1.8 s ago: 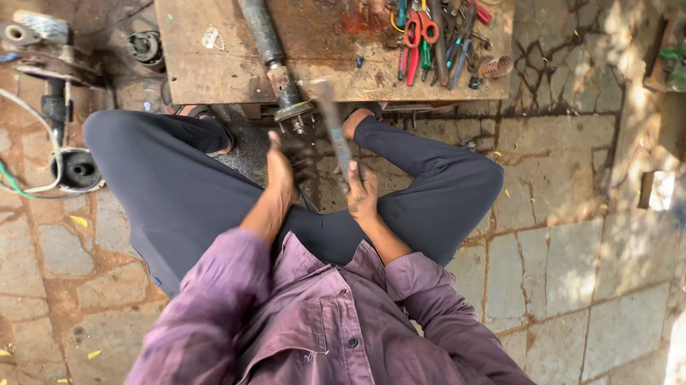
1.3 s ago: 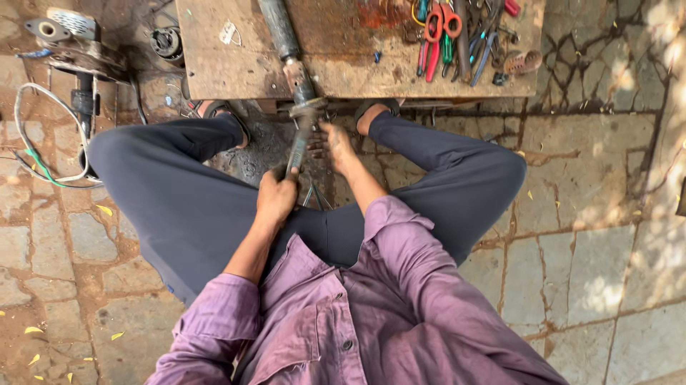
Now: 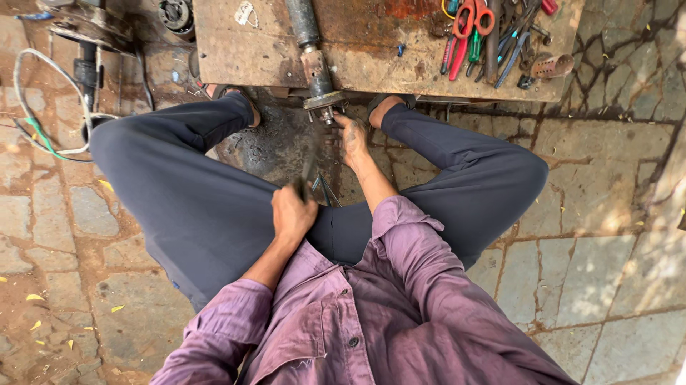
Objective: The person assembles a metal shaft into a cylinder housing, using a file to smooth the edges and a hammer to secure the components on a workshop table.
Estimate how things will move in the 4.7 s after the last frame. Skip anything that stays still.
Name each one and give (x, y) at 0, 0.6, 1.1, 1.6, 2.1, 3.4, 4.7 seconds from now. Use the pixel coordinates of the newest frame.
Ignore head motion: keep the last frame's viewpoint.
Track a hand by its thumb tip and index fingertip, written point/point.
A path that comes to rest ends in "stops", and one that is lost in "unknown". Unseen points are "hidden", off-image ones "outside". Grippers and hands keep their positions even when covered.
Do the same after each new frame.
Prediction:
flat metal file: (309, 163) (304, 148) (304, 154) (287, 139) (291, 130) (334, 124) (373, 150)
cylindrical metal shaft with flange: (308, 35) (308, 35) (309, 33) (311, 33) (316, 32) (312, 62) (314, 41)
left hand: (305, 180)/(304, 178) (303, 177)/(302, 180) (304, 177)/(302, 174) (291, 170)/(298, 172) (294, 163)/(301, 167) (321, 149)/(335, 163) (331, 102)/(339, 112)
right hand: (337, 115)/(328, 114) (337, 116)/(331, 114) (339, 114)/(329, 114) (336, 112)/(321, 119) (348, 111)/(332, 117) (365, 177)/(375, 166) (375, 176)/(375, 182)

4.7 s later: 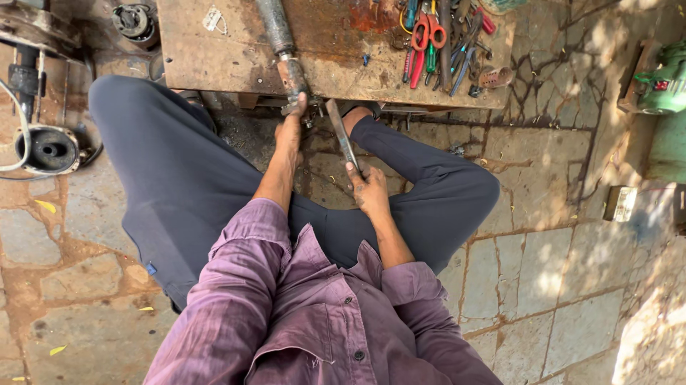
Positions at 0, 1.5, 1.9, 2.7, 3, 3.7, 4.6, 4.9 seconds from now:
flat metal file: (343, 139) (338, 145) (331, 150) (353, 142) (355, 141) (331, 152) stops
right hand: (347, 163)/(346, 171) (348, 172)/(350, 160) (347, 170)/(349, 158) (351, 173)/(357, 163) (351, 175)/(355, 166) (346, 179)/(340, 168) stops

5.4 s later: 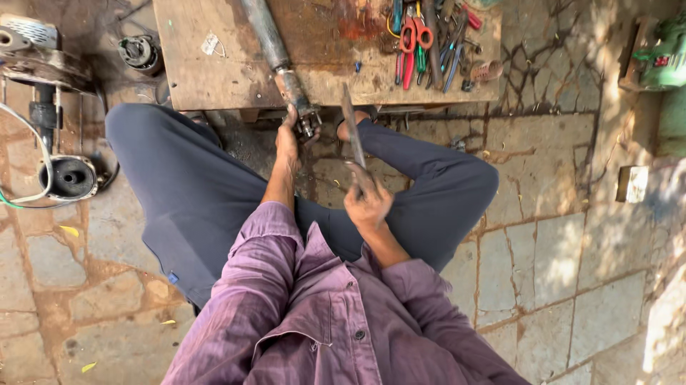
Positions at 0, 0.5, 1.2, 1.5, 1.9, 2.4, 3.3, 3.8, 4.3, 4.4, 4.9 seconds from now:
flat metal file: (354, 136) (337, 146) (346, 153) (348, 139) (329, 156) (341, 144) (355, 129) stops
left hand: (289, 108)/(308, 116) (285, 104)/(305, 111) (285, 112)/(306, 120) (286, 111)/(305, 119) (285, 109)/(305, 116) (287, 112)/(307, 120) (292, 110)/(288, 115) (301, 135)/(314, 132) (308, 130)/(315, 136) stops
right hand: (352, 178)/(346, 168) (349, 177)/(343, 168) (348, 178)/(341, 168) (349, 180)/(342, 169) (343, 181)/(337, 171) (353, 174)/(352, 169) (362, 154)/(361, 151) stops

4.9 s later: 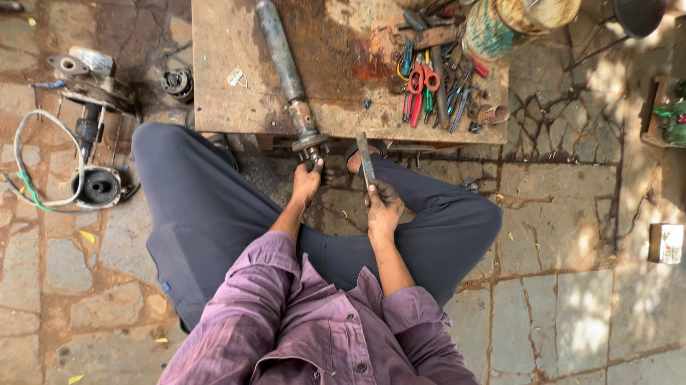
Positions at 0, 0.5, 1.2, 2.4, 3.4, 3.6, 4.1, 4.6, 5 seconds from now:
flat metal file: (367, 164) (364, 166) (353, 173) (369, 159) (392, 155) (379, 163) (383, 158) (360, 164) (342, 163)
left hand: (321, 159)/(326, 166) (291, 147)/(297, 149) (305, 136)/(305, 147) (309, 134)/(291, 141) (318, 155)/(331, 158) (319, 154)/(330, 153) (317, 154)/(310, 163) (302, 157)/(310, 158) (287, 139)/(313, 151)
right hand: (371, 185)/(370, 181) (368, 186)/(367, 184) (358, 189)/(357, 187) (371, 180)/(371, 178) (387, 179)/(388, 178) (382, 181)/(379, 181) (383, 179)/(381, 177) (367, 185)/(370, 178) (352, 186)/(356, 178)

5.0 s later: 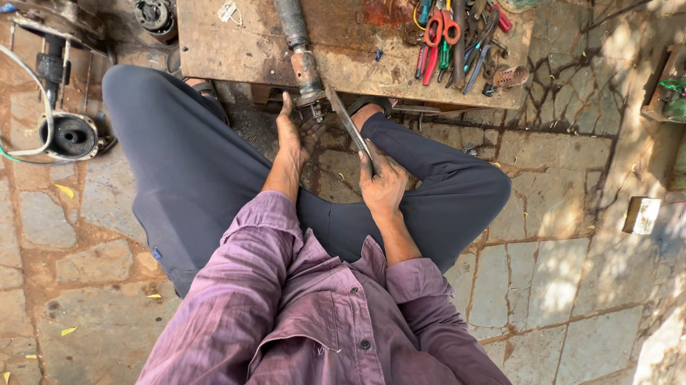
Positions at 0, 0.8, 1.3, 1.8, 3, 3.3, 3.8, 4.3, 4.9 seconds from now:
flat metal file: (350, 128) (349, 141) (340, 150) (366, 135) (369, 149) (367, 148) (376, 141) (356, 144) (355, 139)
left hand: (285, 96)/(314, 110) (297, 94)/(310, 100) (297, 100)/(312, 107) (297, 98)/(312, 103) (297, 105)/(313, 109) (297, 100)/(314, 105) (297, 97)/(312, 100) stops
right hand: (361, 155)/(365, 145) (360, 162)/(364, 152) (357, 171)/(364, 165) (364, 166)/(369, 159) (365, 173)/(370, 172) (366, 172)/(368, 169) (370, 165)/(374, 161) stops

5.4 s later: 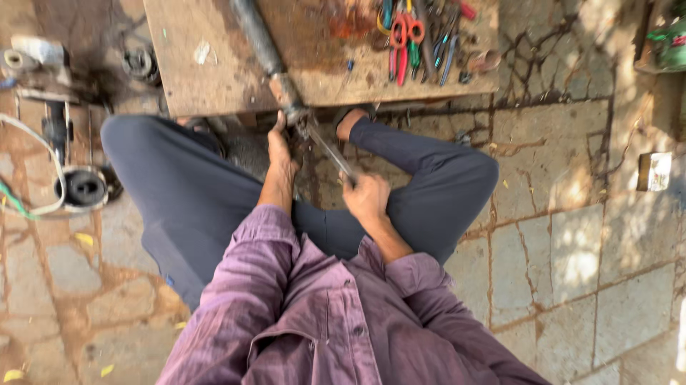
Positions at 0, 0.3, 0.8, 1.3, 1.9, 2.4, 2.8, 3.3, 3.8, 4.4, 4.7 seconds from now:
flat metal file: (331, 151) (332, 156) (351, 135) (337, 152) (346, 150) (365, 133) (357, 144) (351, 143) (347, 141) (343, 147) (341, 147)
left hand: (280, 113)/(296, 114) (281, 114)/(296, 116) (281, 115)/(297, 117) (279, 118)/(295, 118) (279, 117)/(295, 118) (251, 122)/(274, 132) (199, 74)/(224, 89) (190, 84)/(221, 91) (199, 75)/(229, 86) (205, 73)/(231, 85) (206, 68)/(233, 80)
right hand: (347, 168)/(350, 167) (347, 171)/(354, 170) (350, 171)/(354, 165) (349, 175)/(354, 172) (353, 171)/(357, 170) (373, 152)/(372, 156) (368, 153)/(364, 156) (363, 154)/(359, 156) (358, 157)/(355, 161) (351, 155)/(351, 163) (349, 154)/(353, 158)

